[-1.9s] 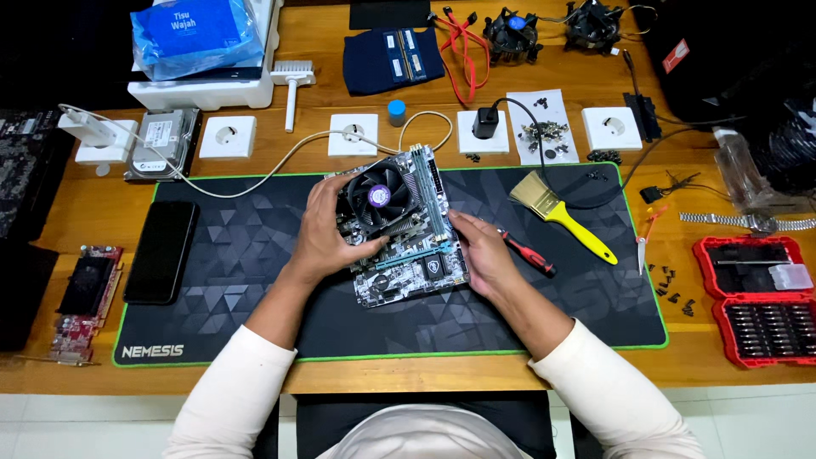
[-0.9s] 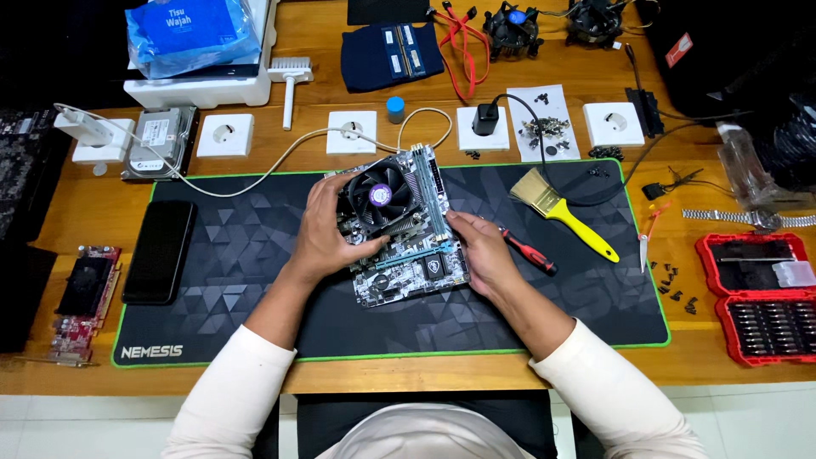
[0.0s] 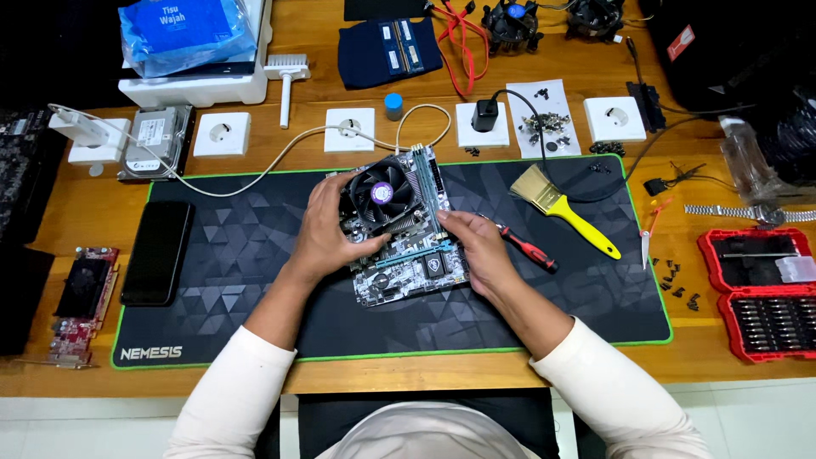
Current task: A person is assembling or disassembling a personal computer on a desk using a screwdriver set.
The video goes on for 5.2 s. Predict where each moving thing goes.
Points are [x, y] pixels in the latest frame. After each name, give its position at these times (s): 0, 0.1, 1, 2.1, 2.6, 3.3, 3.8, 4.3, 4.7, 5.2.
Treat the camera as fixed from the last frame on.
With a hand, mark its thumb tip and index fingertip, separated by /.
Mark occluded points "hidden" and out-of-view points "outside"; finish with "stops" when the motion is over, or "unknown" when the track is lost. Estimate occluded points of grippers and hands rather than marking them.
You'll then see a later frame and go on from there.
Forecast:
motherboard with black CPU cooler fan: [399, 226] [398, 226] [396, 225] [393, 223] [394, 225] [395, 246] stops
left hand: [387, 237]/[357, 177] [387, 238]/[356, 177] [385, 237]/[354, 173] [383, 235]/[352, 171] [382, 236]/[352, 174] [377, 253]/[360, 188] [382, 257]/[369, 188] stops
right hand: [436, 215]/[434, 215] [434, 216]/[432, 217] [432, 231]/[432, 217] [430, 232]/[444, 201] [433, 232]/[439, 195] [439, 230]/[438, 234] [448, 255]/[450, 244] [444, 273]/[450, 254] stops

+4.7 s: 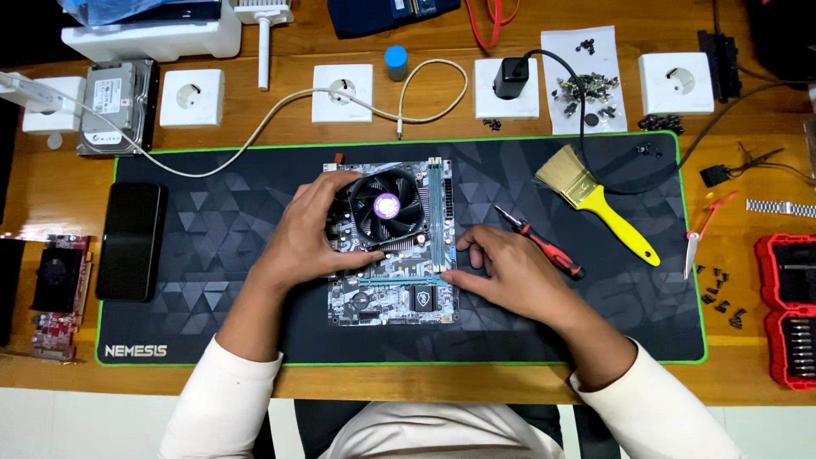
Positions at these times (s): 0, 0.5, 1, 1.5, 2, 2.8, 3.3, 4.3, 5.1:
red and black screwdriver: [543, 245] [543, 245] [543, 245] [543, 245] [544, 229] [424, 233] [421, 222] [418, 214] [420, 212]
left hand: [379, 255]/[362, 176] [382, 256]/[356, 179] [379, 258]/[356, 180] [381, 262]/[357, 181] [375, 259]/[358, 173] [371, 250]/[358, 173] [372, 260]/[354, 169] [421, 218]/[438, 204] [432, 247]/[421, 230]
right hand: [449, 279]/[461, 251] [454, 276]/[463, 250] [452, 276]/[462, 250] [470, 264]/[481, 243] [550, 251]/[553, 231] [425, 232]/[440, 226] [413, 239]/[416, 227] [427, 227]/[407, 210] [379, 241]/[432, 210]

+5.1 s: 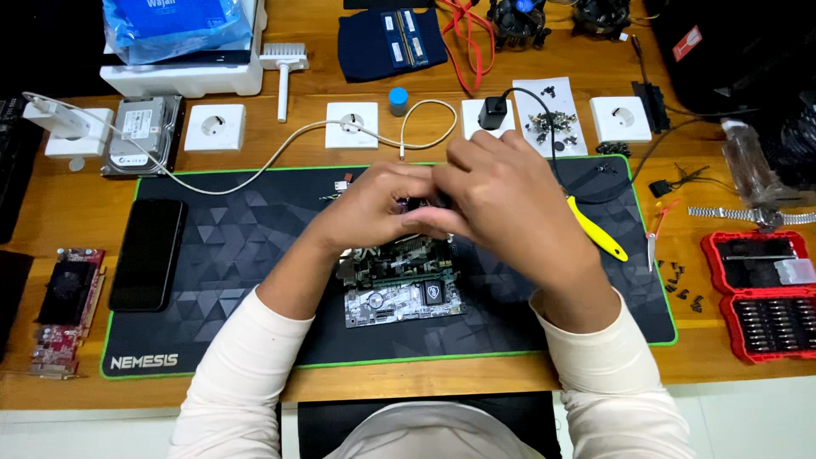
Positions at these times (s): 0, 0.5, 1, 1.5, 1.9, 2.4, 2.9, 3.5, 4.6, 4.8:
left hand: [448, 228]/[436, 218] [430, 217]/[418, 218] [451, 228]/[436, 210] [438, 221]/[443, 212] [447, 241]/[436, 212] [444, 218]/[441, 210] [444, 231]/[437, 213] [439, 210]/[446, 207] [431, 224]/[435, 220] [443, 245]/[439, 213]
right hand: [408, 219]/[449, 195] [430, 203]/[454, 202] [414, 208]/[460, 210] [441, 210]/[448, 197] [427, 199]/[451, 200] [437, 211]/[441, 191] [416, 203]/[444, 203] [440, 195]/[454, 187] [426, 206]/[452, 202] [416, 200]/[444, 199]

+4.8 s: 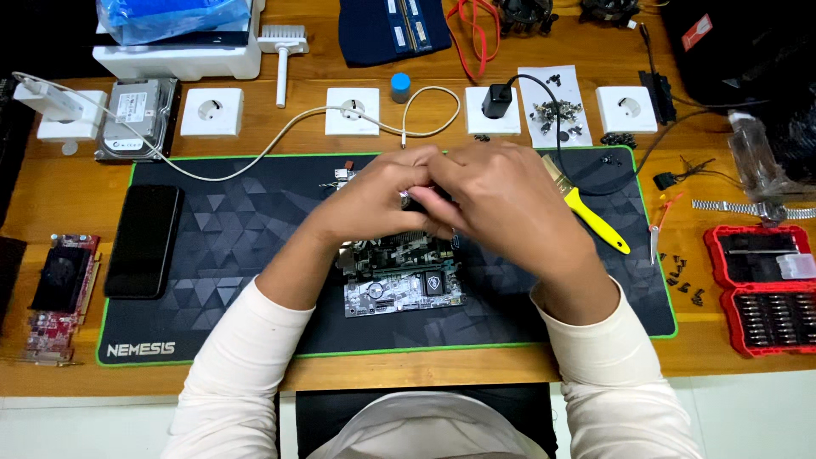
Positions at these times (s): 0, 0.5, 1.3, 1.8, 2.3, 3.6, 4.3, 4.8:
red and black screwdriver: [433, 190] [448, 185] [477, 170] [466, 185] [446, 205] [445, 188] [424, 190] [450, 195]
left hand: [447, 232]/[444, 199] [444, 210]/[446, 196] [414, 243]/[423, 156] [427, 234]/[422, 149] [423, 236]/[420, 165] [450, 201]/[442, 197] [443, 210]/[439, 194] [466, 218]/[476, 189]
right hand: [421, 186]/[449, 185] [442, 202]/[454, 189] [480, 165]/[500, 142] [471, 181]/[486, 158] [446, 195]/[475, 187] [452, 195]/[444, 171] [428, 185]/[454, 190] [415, 209]/[469, 191]

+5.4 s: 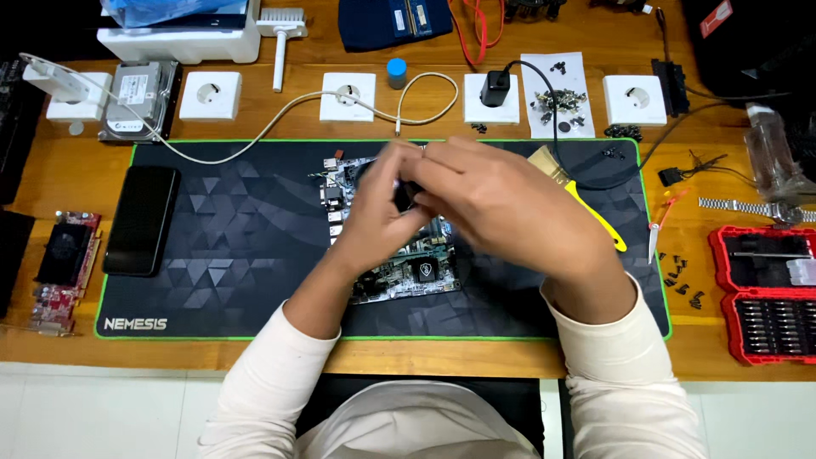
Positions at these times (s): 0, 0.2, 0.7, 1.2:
red and black screwdriver: [411, 193] [408, 180] [458, 145] [491, 179]
left hand: [432, 197]/[429, 174] [433, 193]/[416, 176] [409, 243]/[401, 143] [405, 218]/[395, 144]
right hand: [418, 191]/[410, 176] [410, 185]/[429, 180] [462, 119]/[481, 103] [465, 143]/[473, 133]

